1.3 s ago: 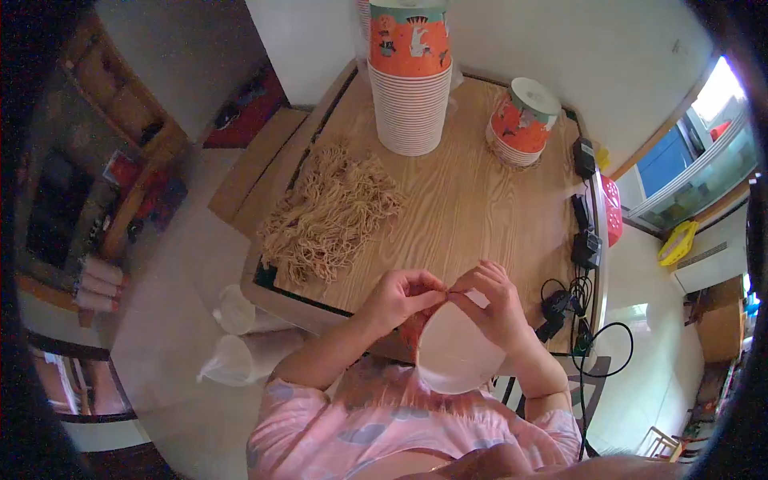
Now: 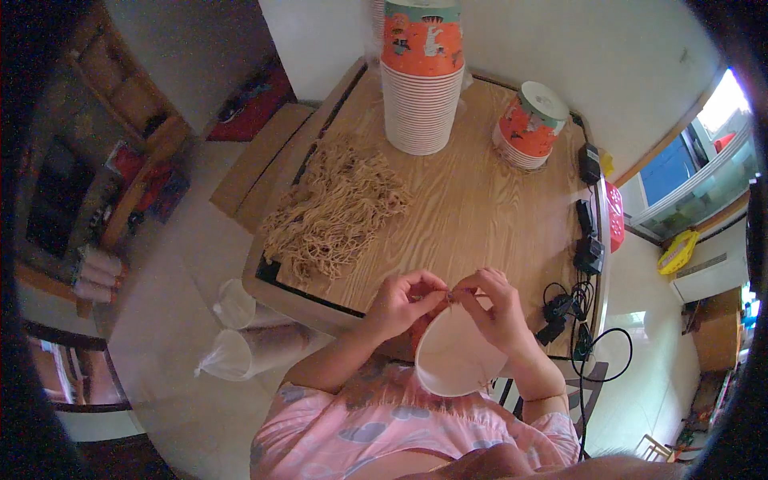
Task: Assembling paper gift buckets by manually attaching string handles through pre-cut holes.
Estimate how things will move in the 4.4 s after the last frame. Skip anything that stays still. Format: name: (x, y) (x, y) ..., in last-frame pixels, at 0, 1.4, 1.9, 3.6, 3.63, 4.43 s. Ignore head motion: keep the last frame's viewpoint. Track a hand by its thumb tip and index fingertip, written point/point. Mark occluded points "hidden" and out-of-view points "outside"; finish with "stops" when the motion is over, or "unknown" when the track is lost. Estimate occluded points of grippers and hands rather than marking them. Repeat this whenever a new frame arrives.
tan string handle: (450, 302) (448, 328) (447, 329) (444, 340) stops

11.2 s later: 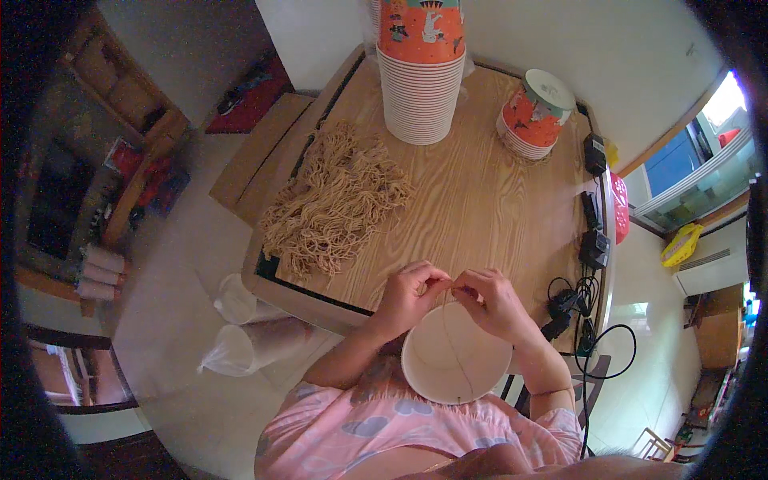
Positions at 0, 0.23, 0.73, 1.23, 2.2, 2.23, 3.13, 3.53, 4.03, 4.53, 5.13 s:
orange printed paper bucket: (457, 352) (458, 350) (457, 346) (456, 348) (457, 339) stops
tan string handle: (446, 332) (449, 330) (451, 315) (450, 314) (444, 321) (441, 321) (437, 341) (434, 332) stops
left hand: (447, 285)/(445, 280) (449, 278)/(442, 274) (448, 282)/(447, 282) (442, 273)/(438, 276) (451, 296)/(450, 291) (450, 297)/(449, 292) (460, 309)/(458, 306) (456, 302)/(457, 298) (453, 298)/(451, 297) (460, 298)/(458, 294) (456, 303)/(454, 300)
right hand: (457, 292)/(458, 288) (459, 289)/(461, 288) (455, 280)/(452, 283) (455, 286)/(459, 290) (470, 301)/(469, 300) (468, 307)/(468, 302) (466, 321)/(466, 313) (463, 319)/(462, 313) (471, 329)/(474, 324) (463, 325)/(462, 319) (467, 342)/(467, 334)

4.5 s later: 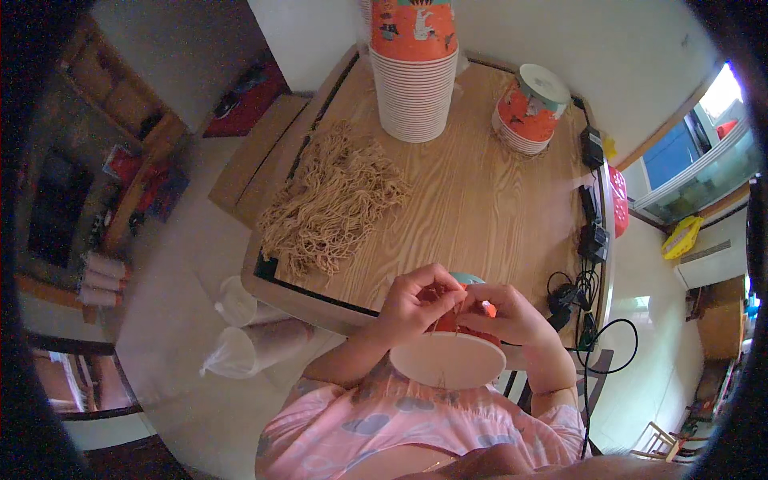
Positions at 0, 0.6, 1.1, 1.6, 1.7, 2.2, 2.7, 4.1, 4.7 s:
orange printed paper bucket: (451, 334) (453, 335) (448, 336) (451, 335) (452, 334) (452, 335) (452, 335) (427, 315) (457, 250)
tan string handle: (434, 325) (436, 329) (428, 331) (434, 329) (434, 328) (433, 329) (433, 328) (399, 261) (407, 230)
left hand: (458, 294)/(456, 291) (453, 301)/(451, 297) (452, 297)/(450, 294) (451, 297)/(446, 297) (452, 298)/(446, 297) (452, 295)/(447, 295) (451, 295)/(448, 294) (382, 234)/(380, 235) (402, 243)/(399, 238)
right hand: (461, 322)/(460, 316) (466, 339)/(466, 331) (461, 333)/(460, 326) (465, 339)/(469, 329) (466, 340)/(469, 329) (466, 340)/(468, 330) (466, 338)/(469, 329) (477, 282)/(470, 276) (508, 250)/(510, 251)

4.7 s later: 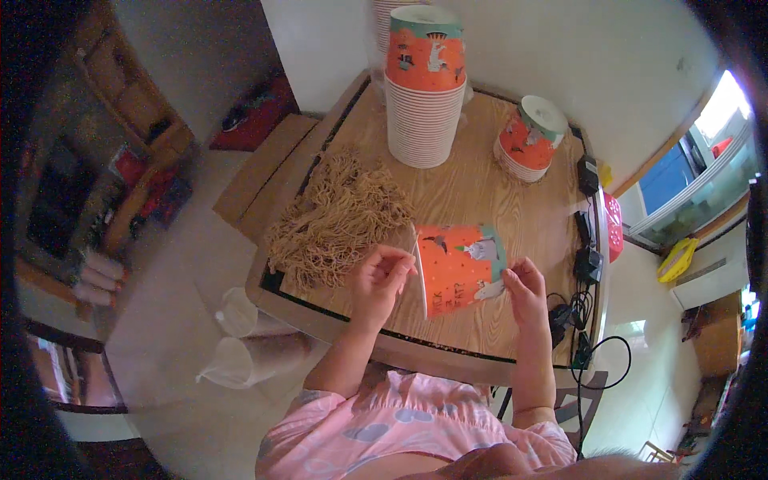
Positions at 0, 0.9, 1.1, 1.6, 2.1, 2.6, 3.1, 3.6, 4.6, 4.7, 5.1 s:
orange printed paper bucket: (458, 269) (452, 212) (448, 216) (404, 232) (405, 253) (447, 208) (506, 145) (582, 87) (533, 87) (532, 88) (520, 88)
tan string handle: (414, 248) (456, 241) (453, 240) (426, 240) (426, 247) hidden hidden hidden hidden hidden hidden
left hand: (408, 260)/(406, 256) (470, 280)/(467, 265) (467, 280)/(460, 262) (465, 278)/(458, 250) (474, 293)/(454, 254) (460, 290)/(435, 243) (448, 271)/(441, 245) (447, 268)/(445, 250) (527, 198)/(526, 179) stops
right hand: (506, 271)/(508, 271) (501, 257)/(506, 257) (499, 255)/(501, 256) (451, 286)/(466, 245) (457, 269)/(468, 248) (495, 238)/(500, 229) (559, 201)/(564, 193) (628, 154)/(629, 136) (602, 126)/(598, 114) (602, 127)/(598, 114) (592, 125)/(589, 115)

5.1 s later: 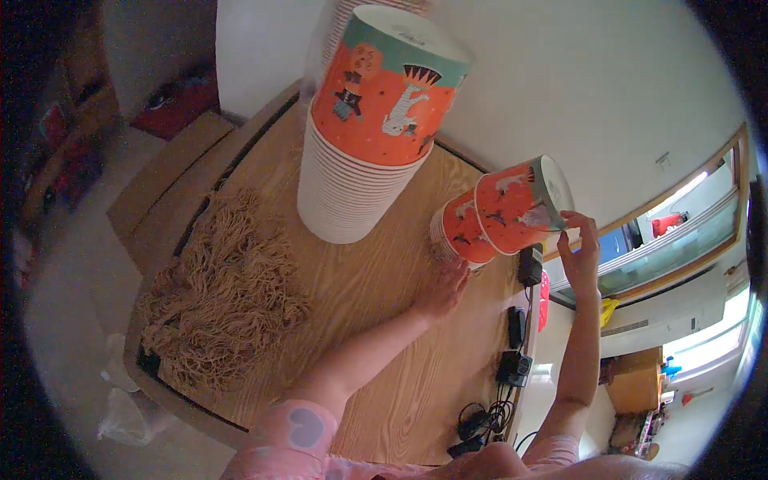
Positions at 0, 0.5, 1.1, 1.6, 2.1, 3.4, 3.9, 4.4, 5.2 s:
orange printed paper bucket: (522, 205) (508, 208) (496, 209) (490, 211) (487, 213) (508, 246) stops
orange printed paper bucket: (389, 88) (389, 88) (389, 88) (389, 88) (389, 88) (389, 88) (395, 88) (406, 64) (353, 377)
left hand: (462, 289)/(466, 266) (462, 292)/(468, 270) (466, 288)/(468, 266) (463, 290)/(467, 271) (466, 285)/(470, 263) (340, 198)/(337, 187) (330, 120)/(324, 114) (330, 93)/(327, 97) (274, 322)/(289, 318)
right hand: (569, 237)/(571, 226) (553, 239)/(554, 229) (542, 240)/(542, 230) (540, 240)/(538, 229) (538, 240)/(535, 228) (480, 193)/(478, 181) (444, 150)/(435, 151) (450, 125)/(444, 132) (430, 369)/(428, 375)

